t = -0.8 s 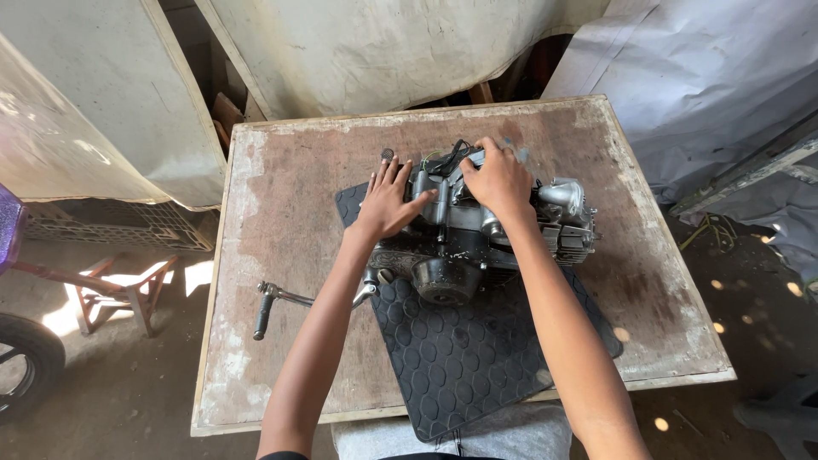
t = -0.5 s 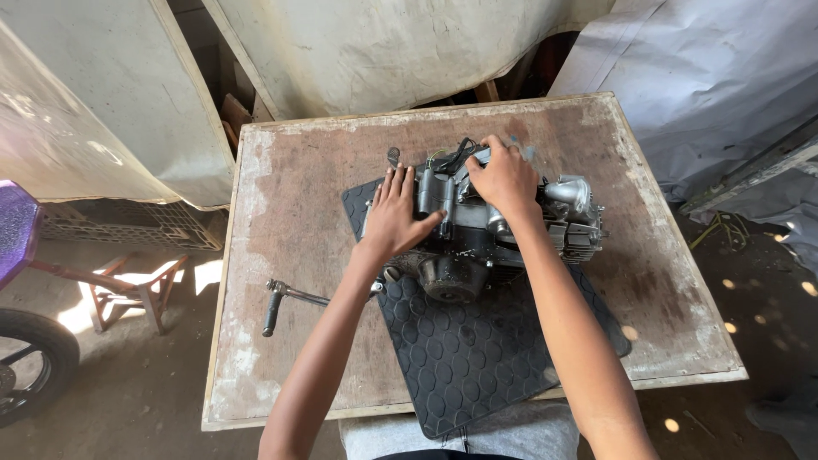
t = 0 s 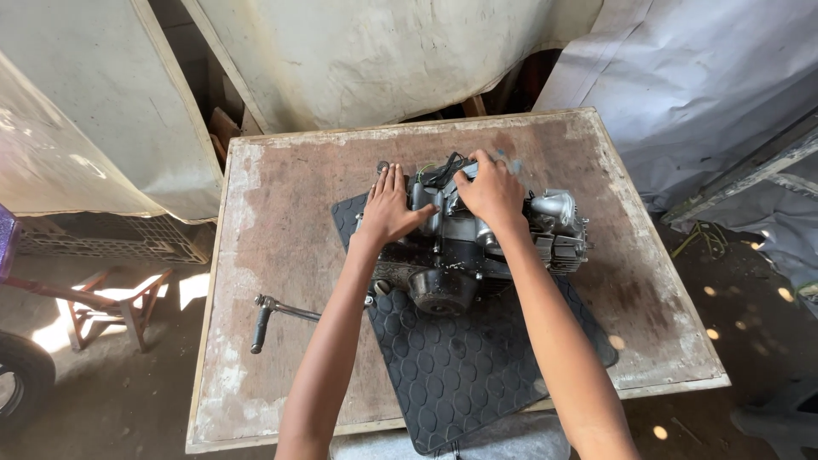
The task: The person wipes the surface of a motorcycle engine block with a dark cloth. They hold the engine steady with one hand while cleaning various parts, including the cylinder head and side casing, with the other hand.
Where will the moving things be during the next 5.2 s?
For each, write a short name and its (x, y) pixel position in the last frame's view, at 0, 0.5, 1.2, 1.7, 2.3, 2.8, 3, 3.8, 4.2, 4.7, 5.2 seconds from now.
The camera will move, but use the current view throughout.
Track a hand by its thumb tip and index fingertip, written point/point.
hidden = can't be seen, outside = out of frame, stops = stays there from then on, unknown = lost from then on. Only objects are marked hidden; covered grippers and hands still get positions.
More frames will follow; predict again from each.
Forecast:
dark cloth: (390, 201) (387, 220) (385, 217) (392, 196) (384, 218) (401, 186) (400, 184) (382, 224) (388, 206) (387, 194) (387, 192)
left hand: (435, 210)/(398, 168) (438, 231)/(393, 185) (433, 234)/(378, 173) (432, 206)/(387, 150) (428, 233)/(382, 171) (444, 188)/(407, 151) (444, 182)/(410, 157) (427, 232)/(396, 189) (392, 202)/(401, 181) (397, 198)/(407, 179) (431, 216)/(408, 175)

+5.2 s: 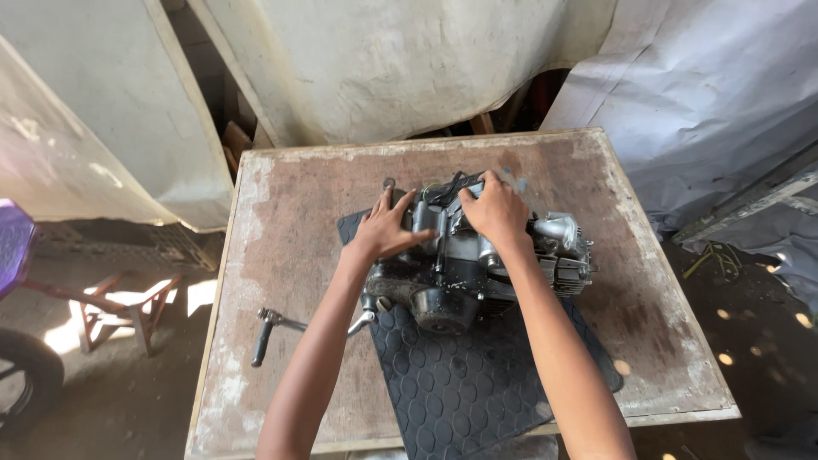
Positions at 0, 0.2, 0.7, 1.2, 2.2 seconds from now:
dark cloth: (394, 208) (394, 206) (389, 229) (389, 216) (391, 226)
left hand: (436, 234)/(415, 192) (440, 230)/(412, 184) (432, 248)/(408, 197) (434, 226)/(403, 181) (435, 240)/(391, 182)

